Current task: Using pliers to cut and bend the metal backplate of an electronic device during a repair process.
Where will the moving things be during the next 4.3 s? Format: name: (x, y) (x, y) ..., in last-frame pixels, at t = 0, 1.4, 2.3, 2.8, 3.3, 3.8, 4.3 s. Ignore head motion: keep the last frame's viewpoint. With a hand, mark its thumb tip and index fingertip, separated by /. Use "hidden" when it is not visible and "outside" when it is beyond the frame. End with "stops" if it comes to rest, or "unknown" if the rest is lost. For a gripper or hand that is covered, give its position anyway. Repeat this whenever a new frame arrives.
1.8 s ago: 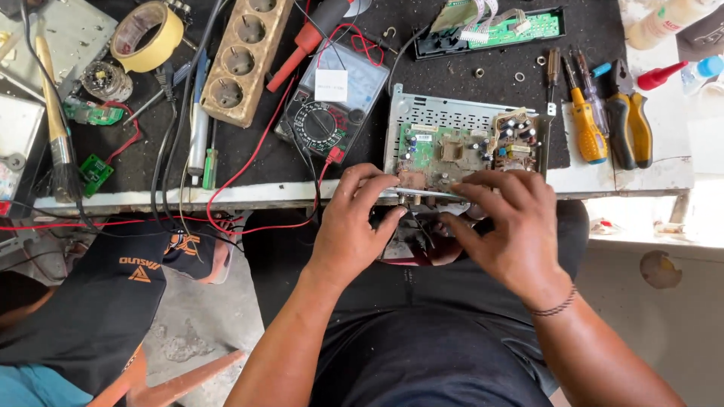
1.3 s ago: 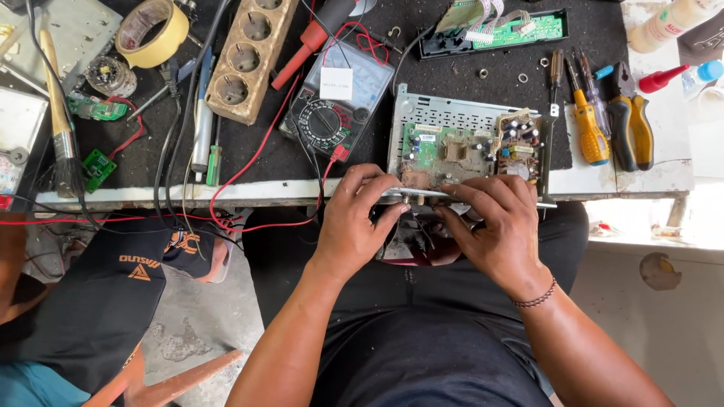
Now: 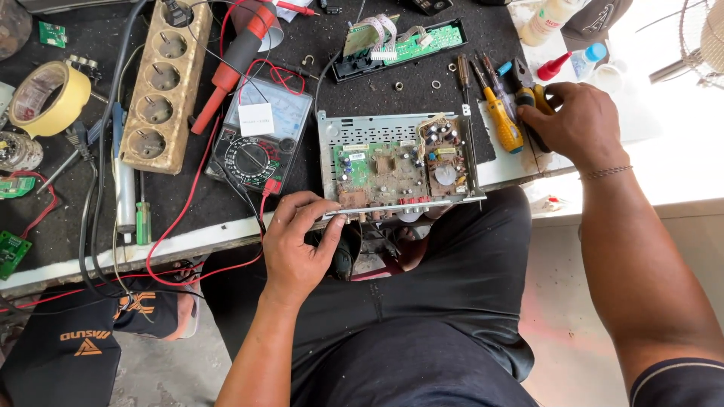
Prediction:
open metal device chassis with circuit boards: (400, 165) (404, 163) (405, 156) (405, 155) stops
yellow and black pliers: (532, 102) (523, 219) (429, 269) (393, 270) (389, 263) stops
left hand: (339, 216)/(335, 206) (351, 225)/(344, 215) (355, 225)/(368, 205) (372, 213)/(387, 182) (366, 219)/(382, 175) (362, 215)/(388, 185) (357, 212)/(387, 188)
right hand: (520, 106)/(545, 95) (517, 224)/(482, 210) (432, 276)/(412, 278) (413, 276)/(379, 271) (409, 271)/(371, 264) (412, 271)/(369, 264) (412, 258)/(359, 280)

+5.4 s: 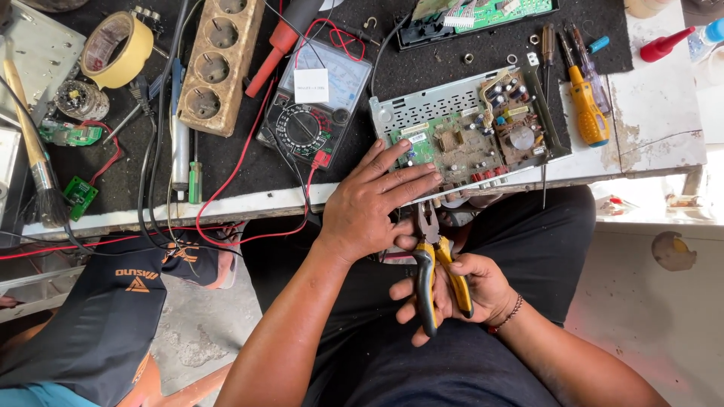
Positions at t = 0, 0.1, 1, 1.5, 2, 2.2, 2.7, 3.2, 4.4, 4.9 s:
yellow and black pliers: (434, 254) (432, 253) (433, 253) (433, 253) (432, 252) (433, 252) (434, 253) (436, 253) (438, 258) (468, 263)
left hand: (420, 209)/(440, 175) (417, 205)/(440, 174) (400, 204)/(441, 174) (406, 195)/(441, 176) (406, 194)/(441, 176) (406, 194)/(440, 176) (407, 193)/(441, 176) (407, 194)/(441, 175) (409, 197)/(442, 175) (418, 203)/(441, 167)
right hand: (453, 268)/(403, 259) (450, 267)/(401, 252) (452, 268)/(405, 248) (444, 267)/(417, 274) (439, 273)/(420, 277) (437, 273)/(421, 278) (439, 273)/(422, 279) (440, 271)/(421, 279) (448, 274)/(408, 280) (473, 287)/(419, 264)

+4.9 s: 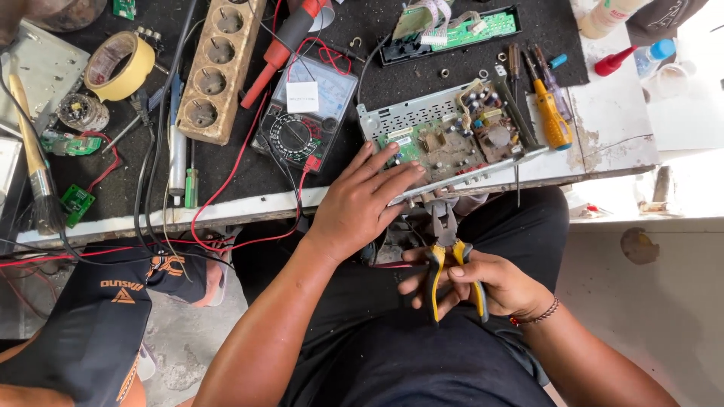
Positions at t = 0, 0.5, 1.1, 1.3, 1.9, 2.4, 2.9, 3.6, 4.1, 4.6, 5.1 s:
open metal device chassis with circuit boards: (448, 138) (478, 120) (475, 91) (474, 87) (483, 92) (489, 94) (493, 96) (494, 102) stops
yellow and black pliers: (450, 254) (491, 245) (513, 172) (497, 159) (501, 175) (488, 189) (497, 193) (499, 199) stops
left hand: (403, 203)/(422, 167) (438, 170)/(422, 125) (444, 151)/(413, 108) (438, 152)/(410, 105) (454, 166)/(423, 116) (453, 170)/(432, 120) (456, 168)/(437, 122) (462, 175)/(447, 126) (469, 176)/(460, 116) (478, 171)/(466, 126) (471, 169)/(467, 135)
right hand: (455, 275)/(405, 259) (503, 283)/(441, 245) (501, 195)/(513, 111) (495, 183)/(509, 105) (493, 197)/(517, 116) (470, 231)/(507, 131) (482, 251)/(515, 128) (481, 250)/(521, 202) (490, 247)/(522, 204) stops

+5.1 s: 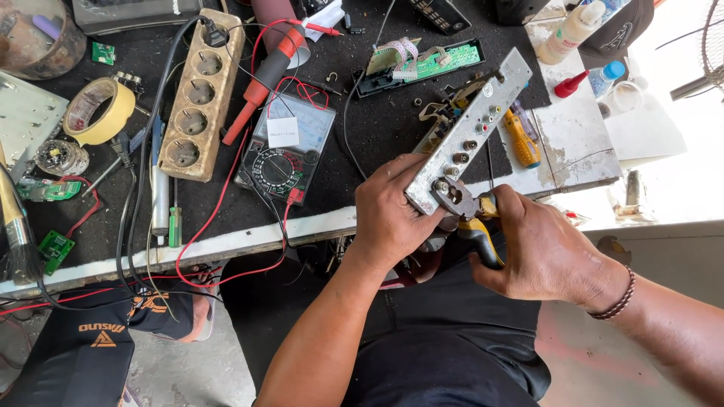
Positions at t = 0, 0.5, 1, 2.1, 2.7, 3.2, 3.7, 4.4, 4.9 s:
yellow and black pliers: (478, 219) (482, 220) (483, 216) (483, 211) (464, 239) (454, 242) (447, 247) (453, 250) (459, 252)
left hand: (448, 192)/(441, 161) (459, 189)/(445, 162) (455, 193)/(441, 164) (456, 197)/(442, 164) (454, 191)/(443, 166) (452, 192)/(444, 164) (450, 195)/(444, 170) (447, 185)/(455, 170) (454, 192)/(459, 172)
right hand: (476, 261)/(501, 221) (479, 262)/(500, 220) (485, 253)/(506, 214) (480, 242)/(494, 197) (429, 295)/(475, 229) (409, 306)/(466, 232) (400, 311)/(455, 252) (406, 294)/(452, 260) (431, 283)/(459, 260)

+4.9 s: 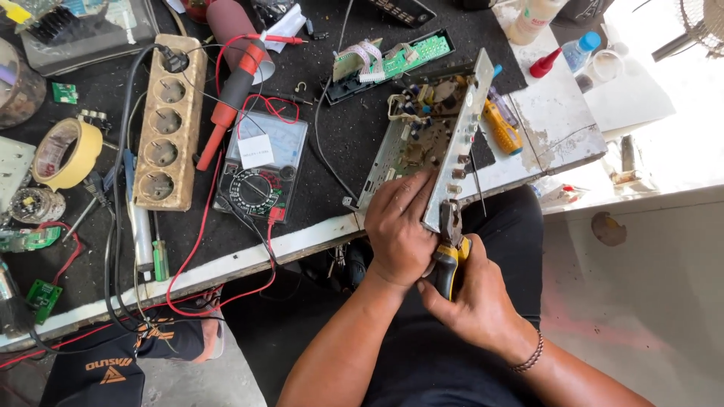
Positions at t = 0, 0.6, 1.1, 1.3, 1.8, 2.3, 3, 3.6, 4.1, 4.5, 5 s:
open metal device chassis with circuit boards: (433, 139) (424, 126) (418, 143) (415, 146) (405, 150) (409, 164) (450, 158) (442, 166) (432, 170) (441, 170) (442, 171)
yellow and black pliers: (450, 250) (474, 261) (483, 212) (473, 185) (462, 183) (449, 180) stops
left hand: (436, 192)/(438, 173) (433, 179)/(416, 158) (416, 196)/(408, 173) (410, 199)/(404, 174) (399, 206)/(389, 182) (412, 224)/(423, 214) (389, 256)/(317, 183) (410, 240)/(395, 222) (413, 240)/(400, 228) (408, 230)/(404, 225) (403, 224)/(404, 234)
right hand: (426, 285)/(452, 258) (461, 289)/(475, 274) (475, 237)/(502, 192) (473, 205)/(491, 160) (429, 182)/(437, 162) (488, 192)/(468, 157) (495, 207)/(492, 206) (489, 226)/(483, 213) (479, 213)/(463, 196) (479, 234)/(464, 200) (470, 244)/(459, 202)

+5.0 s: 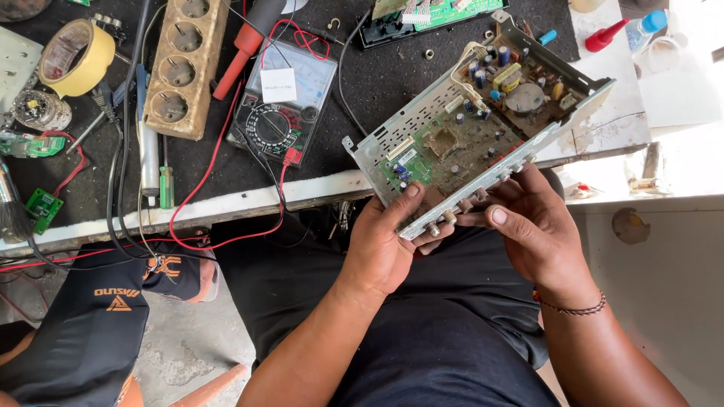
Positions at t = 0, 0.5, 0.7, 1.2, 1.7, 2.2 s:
open metal device chassis with circuit boards: (477, 131) (468, 131) (461, 132) (456, 125) (466, 107) (454, 100)
left hand: (426, 182)/(424, 194) (415, 175)/(424, 194) (410, 178)/(427, 189) (371, 151)/(442, 193) (443, 196)/(437, 160) (430, 181)/(415, 144)
right hand: (493, 214)/(487, 169) (481, 203)/(482, 176) (468, 189)/(467, 142) (468, 165)/(464, 128) (462, 146)/(457, 112) (548, 83)/(551, 84)

